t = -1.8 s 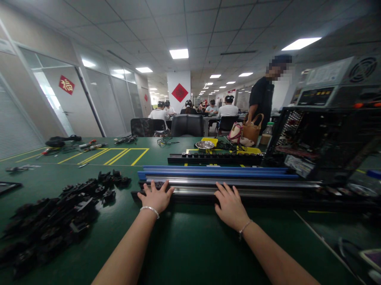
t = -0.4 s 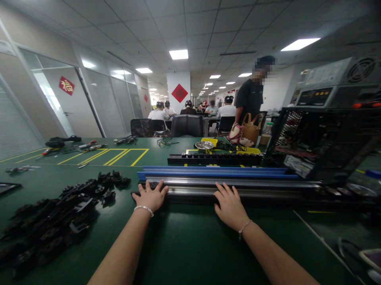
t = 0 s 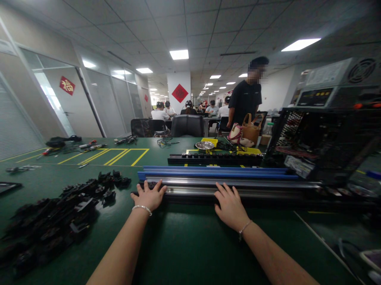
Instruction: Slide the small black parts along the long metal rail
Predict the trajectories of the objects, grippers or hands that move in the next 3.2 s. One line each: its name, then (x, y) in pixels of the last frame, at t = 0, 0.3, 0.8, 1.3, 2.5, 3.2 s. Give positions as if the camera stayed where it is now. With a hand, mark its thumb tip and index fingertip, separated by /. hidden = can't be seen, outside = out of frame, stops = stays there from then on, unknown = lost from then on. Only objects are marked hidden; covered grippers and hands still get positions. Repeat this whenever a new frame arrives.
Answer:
small black plastic part: (151, 185) (151, 185) (149, 185) (147, 184) (141, 184) (135, 184)
left hand: (164, 187)/(159, 181) (164, 188)/(159, 180) (161, 187)/(157, 181) (160, 186)/(155, 180) (152, 185)/(149, 182) (147, 183)/(147, 180)

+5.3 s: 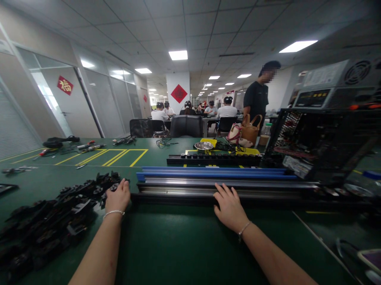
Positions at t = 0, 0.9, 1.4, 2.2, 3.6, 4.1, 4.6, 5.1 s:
small black plastic part: (306, 193) (306, 193) (306, 193) (302, 192) (303, 193) (297, 192) (291, 192) (288, 191)
right hand: (217, 205)/(214, 200) (217, 205)/(212, 198) (219, 196)/(217, 192) (293, 191)/(307, 188) (294, 191)/(304, 190) (290, 189)/(297, 189) (283, 189)/(288, 189) (280, 188)/(281, 189)

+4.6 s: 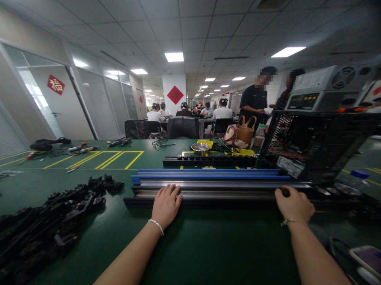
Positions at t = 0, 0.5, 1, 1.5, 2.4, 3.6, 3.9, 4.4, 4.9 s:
small black plastic part: (286, 192) (283, 192) (280, 192) (275, 192) (269, 191) (252, 192) (246, 191) (241, 191) (235, 192)
right hand: (279, 190)/(282, 189) (275, 189)/(276, 189) (273, 188)/(272, 190) (268, 188)/(267, 190) (262, 188)/(261, 190) (246, 187)/(247, 191) (241, 188)/(242, 192) (237, 187)/(237, 192) (231, 189)/(231, 190)

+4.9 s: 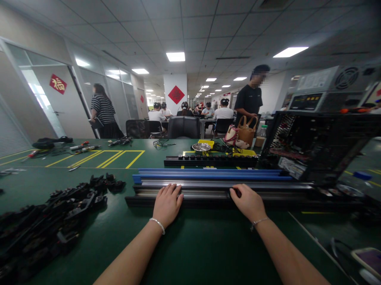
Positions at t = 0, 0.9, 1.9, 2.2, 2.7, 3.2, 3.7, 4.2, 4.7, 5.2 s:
small black plastic part: (236, 192) (227, 192) (218, 192) (216, 192) (214, 193) (211, 193) (209, 193) stops
right hand: (232, 189)/(233, 190) (227, 193)/(225, 188) (221, 195)/(217, 187) (220, 196)/(216, 188) (219, 198)/(215, 191) (217, 200)/(213, 192) (216, 202)/(211, 192) stops

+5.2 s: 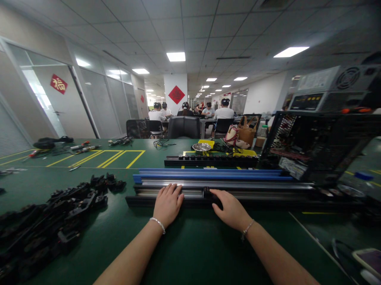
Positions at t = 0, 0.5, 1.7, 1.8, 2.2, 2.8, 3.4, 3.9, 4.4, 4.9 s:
small black plastic part: (207, 193) (203, 193) (197, 193) (197, 193) (195, 192) (194, 190) (193, 190) (189, 191) (185, 190) (182, 190)
left hand: (183, 195)/(182, 186) (184, 195)/(183, 186) (184, 195)/(184, 186) (185, 196)/(185, 186) (193, 198)/(189, 182) (198, 193)/(194, 182) (196, 192)/(194, 186) (192, 191)/(190, 185) (187, 191)/(185, 183) (184, 191)/(182, 182)
right hand: (215, 204)/(209, 191) (211, 207)/(205, 191) (206, 212)/(200, 191) (205, 212)/(199, 191) (205, 213)/(199, 191) (205, 212)/(198, 190) (210, 206)/(205, 192) (210, 207)/(206, 195) unknown

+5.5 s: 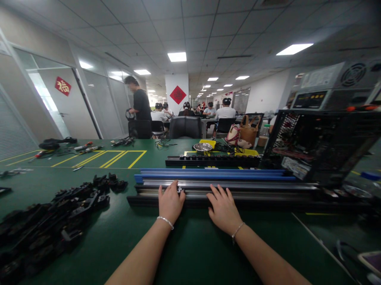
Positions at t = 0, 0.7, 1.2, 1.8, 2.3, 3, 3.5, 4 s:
small black plastic part: (180, 190) (177, 190) (174, 189) (172, 189) (169, 189) (165, 189) (163, 188) (157, 188)
left hand: (181, 191)/(179, 181) (178, 191)/(176, 180) (175, 191)/(174, 181) (173, 190)/(171, 180) (171, 190)/(168, 180) (168, 189)/(164, 179) (165, 189)/(162, 179) (160, 189)/(156, 178)

